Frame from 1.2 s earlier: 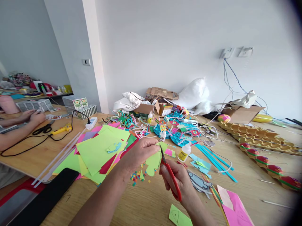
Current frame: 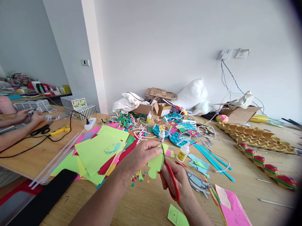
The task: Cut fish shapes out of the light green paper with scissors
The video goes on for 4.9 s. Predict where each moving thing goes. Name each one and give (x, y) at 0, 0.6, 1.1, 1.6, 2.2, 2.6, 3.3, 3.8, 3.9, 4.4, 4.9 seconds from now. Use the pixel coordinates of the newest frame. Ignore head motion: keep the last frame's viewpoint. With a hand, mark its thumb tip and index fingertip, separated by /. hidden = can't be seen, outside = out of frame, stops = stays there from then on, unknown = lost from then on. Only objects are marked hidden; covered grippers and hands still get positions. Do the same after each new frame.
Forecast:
red-handled scissors: (170, 176) (171, 177) (182, 202) (191, 162) (196, 147) (192, 149) (178, 169) (173, 176) stops
light green paper fish cutout: (156, 162) (157, 163) (156, 163) (159, 167) (167, 138) (157, 137) (150, 135) stops
left hand: (162, 149)/(153, 156) (164, 150)/(157, 158) (166, 152)/(158, 158) (169, 167)/(167, 161) (164, 144)/(163, 146) (165, 143)/(159, 151) (161, 141)/(161, 147) (161, 140)/(162, 145) (162, 141)/(162, 145) (162, 141)/(164, 148) (162, 142)/(164, 147)
right hand: (160, 162)/(161, 176) (161, 163)/(161, 177) (173, 186)/(173, 211) (175, 162)/(177, 161) (180, 142)/(185, 141) (173, 144)/(178, 143) (168, 156)/(172, 172) (158, 165)/(165, 178) (160, 164)/(165, 178) stops

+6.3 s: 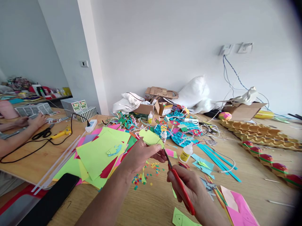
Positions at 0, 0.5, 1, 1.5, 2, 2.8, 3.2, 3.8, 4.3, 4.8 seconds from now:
red-handled scissors: (177, 182) (178, 182) (178, 184) (181, 187) (182, 188) (182, 190) (182, 190) (187, 188) (202, 175) (202, 190)
light green paper fish cutout: (151, 138) (151, 138) (152, 136) (154, 138) (156, 141) (157, 143) (157, 143) (156, 141) (162, 143) (162, 172)
left hand: (163, 147)/(166, 151) (164, 147)/(166, 152) (162, 147)/(163, 153) (161, 151)/(164, 157) (162, 154)/(163, 160) (161, 158)/(162, 162) (162, 158)/(163, 162) (163, 154)/(164, 161) (167, 159)/(166, 165) unknown
right hand: (163, 171)/(170, 187) (164, 172)/(170, 188) (166, 175)/(175, 192) (167, 177)/(179, 195) (169, 179)/(181, 197) (168, 182)/(182, 199) (169, 182)/(182, 199) (173, 179)/(187, 195) (183, 165)/(190, 175) (184, 185)/(189, 187)

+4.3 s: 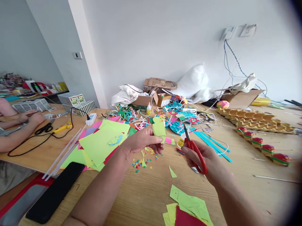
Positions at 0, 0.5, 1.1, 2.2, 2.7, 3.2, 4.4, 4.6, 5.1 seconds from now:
red-handled scissors: (194, 152) (195, 166) (173, 184) (170, 189) (152, 206) (143, 212) (148, 212) stops
light green paper fish cutout: (159, 128) (160, 155) (160, 184) (116, 141) stops
narrow light green paper scrap: (144, 163) (144, 163) (144, 163) (144, 163) (144, 163) (142, 159) (170, 156) (173, 159) (172, 161)
right hand: (179, 147)/(185, 155) (180, 165)/(184, 167) (166, 189)/(166, 186) (165, 188)/(168, 194) (158, 211)/(155, 212) (146, 221)/(146, 216) (174, 167)/(174, 170) (172, 162)/(173, 166) (172, 157)/(170, 164)

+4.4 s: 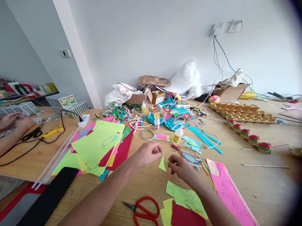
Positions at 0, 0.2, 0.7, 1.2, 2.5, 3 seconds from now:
light green paper rectangle with fish drawing: (177, 192) (177, 192) (177, 192) (177, 192) (179, 193) (184, 174)
triangular light green paper scrap: (162, 164) (162, 164) (162, 164) (175, 157) hidden hidden
narrow light green paper scrap: (163, 154) (167, 156) (165, 159) (173, 157) hidden hidden
left hand: (161, 154)/(162, 154) (162, 156)/(165, 158) (159, 156)/(163, 159) (155, 159)/(163, 153) (149, 189)/(155, 191) (162, 168)/(164, 170)
right hand: (169, 164)/(169, 167) (166, 159)/(168, 163) (166, 154)/(165, 161) (177, 156)/(180, 163) (186, 198)/(179, 190) (180, 171)/(180, 170)

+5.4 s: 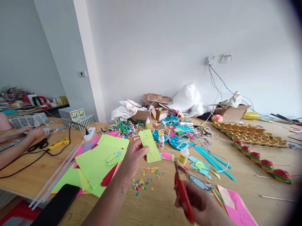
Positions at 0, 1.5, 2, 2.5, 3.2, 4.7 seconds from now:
red-handled scissors: (182, 191) hidden hidden (219, 184) (189, 169) (182, 183)
light green paper rectangle with fish drawing: (150, 146) (161, 154) (163, 156) (163, 157) (165, 159) (159, 156)
left hand: (150, 147)/(153, 145) (164, 150)/(164, 148) (166, 152)/(165, 152) (167, 154)/(166, 155) (173, 158)/(172, 160) (165, 154)/(163, 157)

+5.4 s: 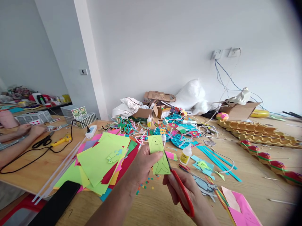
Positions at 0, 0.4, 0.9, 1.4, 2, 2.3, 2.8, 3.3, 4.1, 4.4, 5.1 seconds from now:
light green paper rectangle with fish drawing: (159, 155) (159, 155) (160, 156) (160, 157) (160, 157) (161, 157) (162, 159) (161, 160) (159, 162) stops

